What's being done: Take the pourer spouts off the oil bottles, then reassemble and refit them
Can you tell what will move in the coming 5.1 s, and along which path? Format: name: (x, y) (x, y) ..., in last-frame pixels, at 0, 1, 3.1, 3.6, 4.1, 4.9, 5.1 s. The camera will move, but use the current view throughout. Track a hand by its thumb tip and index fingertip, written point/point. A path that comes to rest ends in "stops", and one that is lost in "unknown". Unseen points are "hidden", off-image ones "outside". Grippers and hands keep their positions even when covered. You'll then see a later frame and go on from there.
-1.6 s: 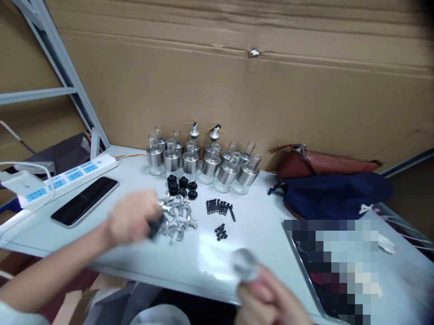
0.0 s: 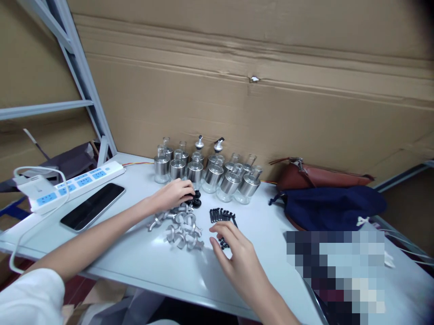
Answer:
glass oil bottle with steel sleeve: (199, 158) (199, 158) (199, 158) (199, 158) (199, 156) (214, 183) (218, 190)
silver pourer spout body: (199, 144) (199, 144) (199, 144) (199, 144) (204, 138) (233, 152) (241, 150)
black ribbed stopper: (200, 149) (200, 149) (200, 149) hidden hidden hidden (235, 160)
black spout lever: (202, 136) (202, 136) (202, 136) hidden hidden (242, 135) (251, 134)
small black spout cap: hidden hidden hidden hidden hidden (246, 137) (258, 133)

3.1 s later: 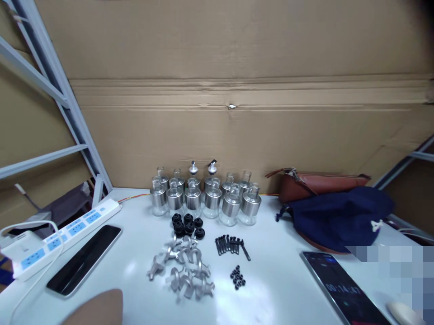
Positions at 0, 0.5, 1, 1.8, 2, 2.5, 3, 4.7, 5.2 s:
glass oil bottle with steel sleeve: (193, 185) (193, 185) (195, 182) (211, 217) (216, 226) (205, 239) (207, 245) (189, 187) (189, 189)
silver pourer spout body: (193, 169) (193, 169) (197, 164) (223, 182) (231, 179) (233, 183) (239, 173) hidden hidden
black ribbed stopper: (193, 174) hidden hidden hidden (230, 189) (232, 194) (240, 179) hidden hidden
black spout lever: (193, 162) hidden hidden (233, 167) (239, 166) (245, 167) (244, 163) hidden hidden
small black spout cap: hidden hidden hidden (232, 169) (242, 164) (248, 166) hidden hidden hidden

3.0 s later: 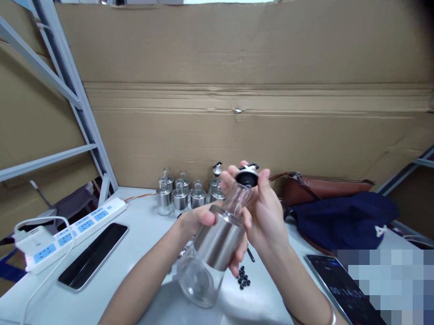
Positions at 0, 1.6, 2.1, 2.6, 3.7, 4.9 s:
glass oil bottle with steel sleeve: (217, 243) (194, 188) (194, 190) (199, 185) stops
silver pourer spout body: (248, 175) hidden hidden (271, 200) (215, 270) (198, 229)
black ribbed stopper: (245, 181) hidden hidden (266, 197) (212, 276) hidden
black spout lever: (250, 166) hidden hidden (295, 173) hidden (238, 242)
small black spout cap: hidden hidden hidden (306, 193) hidden (202, 220)
left hand: (210, 225)/(241, 231) (206, 183)/(201, 177) (205, 183)/(202, 176) (232, 197)/(230, 194) (227, 290)/(216, 271) (200, 228)/(198, 232)

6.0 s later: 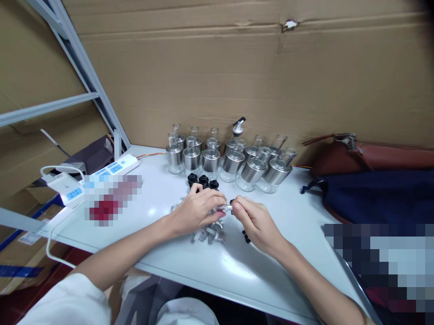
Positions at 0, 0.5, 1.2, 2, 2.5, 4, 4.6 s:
silver pourer spout body: (226, 209) (227, 215) (216, 249) (203, 258) (216, 266) (225, 270) (225, 268)
black ribbed stopper: hidden hidden (206, 251) (192, 259) (206, 271) (213, 270) (213, 270)
left hand: (225, 210)/(224, 208) (229, 217)/(222, 222) (226, 246)/(221, 263) (215, 247)/(216, 259) (223, 259)/(220, 265) (235, 258)/(225, 265) (236, 257)/(225, 266)
right hand: (233, 203)/(237, 219) (239, 207)/(243, 230) (232, 243)/(232, 246) unknown

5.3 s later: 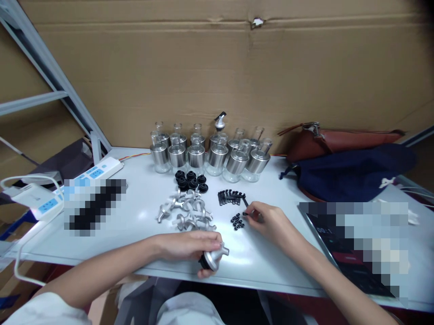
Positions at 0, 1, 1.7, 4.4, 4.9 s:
silver pourer spout body: (215, 257) (215, 232) (216, 261) (201, 238) (201, 238)
black ribbed stopper: (205, 262) hidden (202, 259) (173, 182) (173, 181)
left hand: (223, 246)/(216, 254) (218, 206)/(213, 219) (205, 237)/(185, 252) (172, 178)/(176, 177) (173, 181)/(177, 179)
right hand: (251, 217)/(248, 218) (224, 247)/(222, 247) (224, 253)/(230, 286) unknown

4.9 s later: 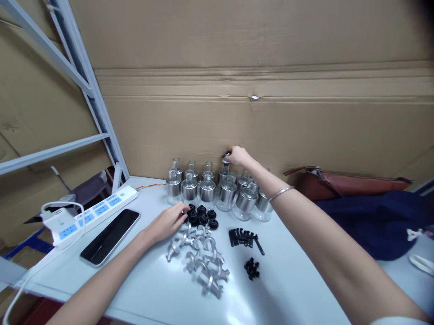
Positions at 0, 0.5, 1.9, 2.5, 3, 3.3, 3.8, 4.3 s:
glass oil bottle with steel sleeve: (224, 176) (239, 150) (223, 193) (215, 186) stops
silver pourer spout with black lever: (227, 158) (261, 129) (232, 175) (238, 171) (215, 187) (206, 236) (204, 242) (204, 248)
left hand: (186, 215)/(190, 213) (186, 214)/(189, 212) (187, 216)/(190, 215) (188, 218)/(192, 216) (193, 221)/(193, 207) (210, 262)/(207, 222) (212, 263)/(210, 233) (216, 272)/(205, 247)
right hand: (222, 152)/(224, 150) (266, 123)/(265, 116) (227, 175)/(230, 176) (232, 169)/(235, 173) (212, 190)/(213, 185) (204, 238)/(207, 238) (209, 244)/(208, 238) (202, 252)/(211, 244)

